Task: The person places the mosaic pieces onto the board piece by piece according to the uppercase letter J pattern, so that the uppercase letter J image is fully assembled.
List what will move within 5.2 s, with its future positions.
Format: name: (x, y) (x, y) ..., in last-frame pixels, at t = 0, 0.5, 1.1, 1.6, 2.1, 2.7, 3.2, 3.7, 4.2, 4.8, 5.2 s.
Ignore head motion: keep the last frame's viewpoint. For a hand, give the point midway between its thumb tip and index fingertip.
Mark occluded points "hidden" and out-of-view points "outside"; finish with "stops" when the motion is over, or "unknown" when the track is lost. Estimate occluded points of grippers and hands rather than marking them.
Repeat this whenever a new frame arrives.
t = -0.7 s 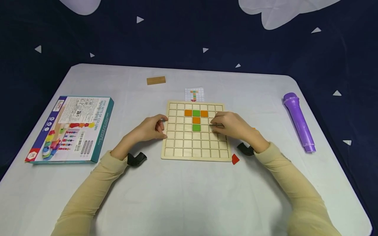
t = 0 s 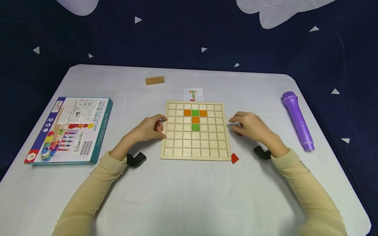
orange square tile: hidden hidden (250, 129) (251, 130) (246, 126) (233, 126) (222, 128) (213, 131) (205, 133) (199, 135) (197, 135)
right hand: (231, 124) (244, 125) (250, 128) (251, 130) (247, 126) (234, 126) (223, 128) (213, 132) (206, 134) (200, 137) (197, 136)

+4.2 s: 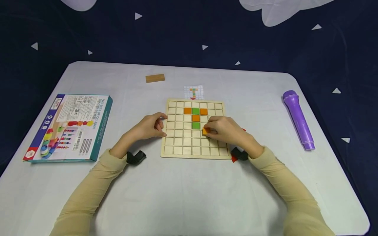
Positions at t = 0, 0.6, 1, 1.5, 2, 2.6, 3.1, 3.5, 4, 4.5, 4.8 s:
orange square tile: (206, 132) (199, 133) (197, 133) stops
right hand: (206, 132) (200, 136) (197, 135) (196, 134) (211, 134) (229, 143) (236, 156) (233, 159) (234, 159) (238, 159) (235, 155)

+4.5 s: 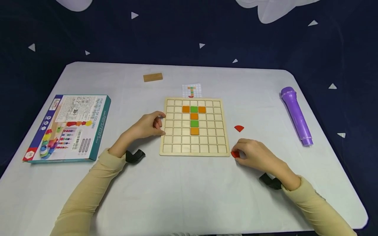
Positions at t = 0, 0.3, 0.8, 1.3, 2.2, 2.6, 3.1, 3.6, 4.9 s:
red quarter-circle tile: (235, 154) (232, 150) (216, 145) (201, 142) (185, 140) stops
right hand: (236, 156) (233, 152) (217, 147) (203, 145) (187, 142) (186, 140) (186, 140) (194, 130) (238, 127)

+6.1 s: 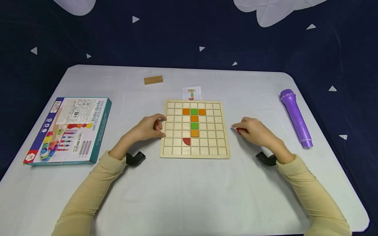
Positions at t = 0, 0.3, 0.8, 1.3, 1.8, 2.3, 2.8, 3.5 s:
red quarter-circle tile: (239, 130) (237, 127) (226, 132) (217, 135) (205, 138) (196, 140) (199, 140) (194, 141)
right hand: (236, 128) (235, 127) (227, 129) (217, 136) (205, 138) (197, 140) (198, 142) (194, 142)

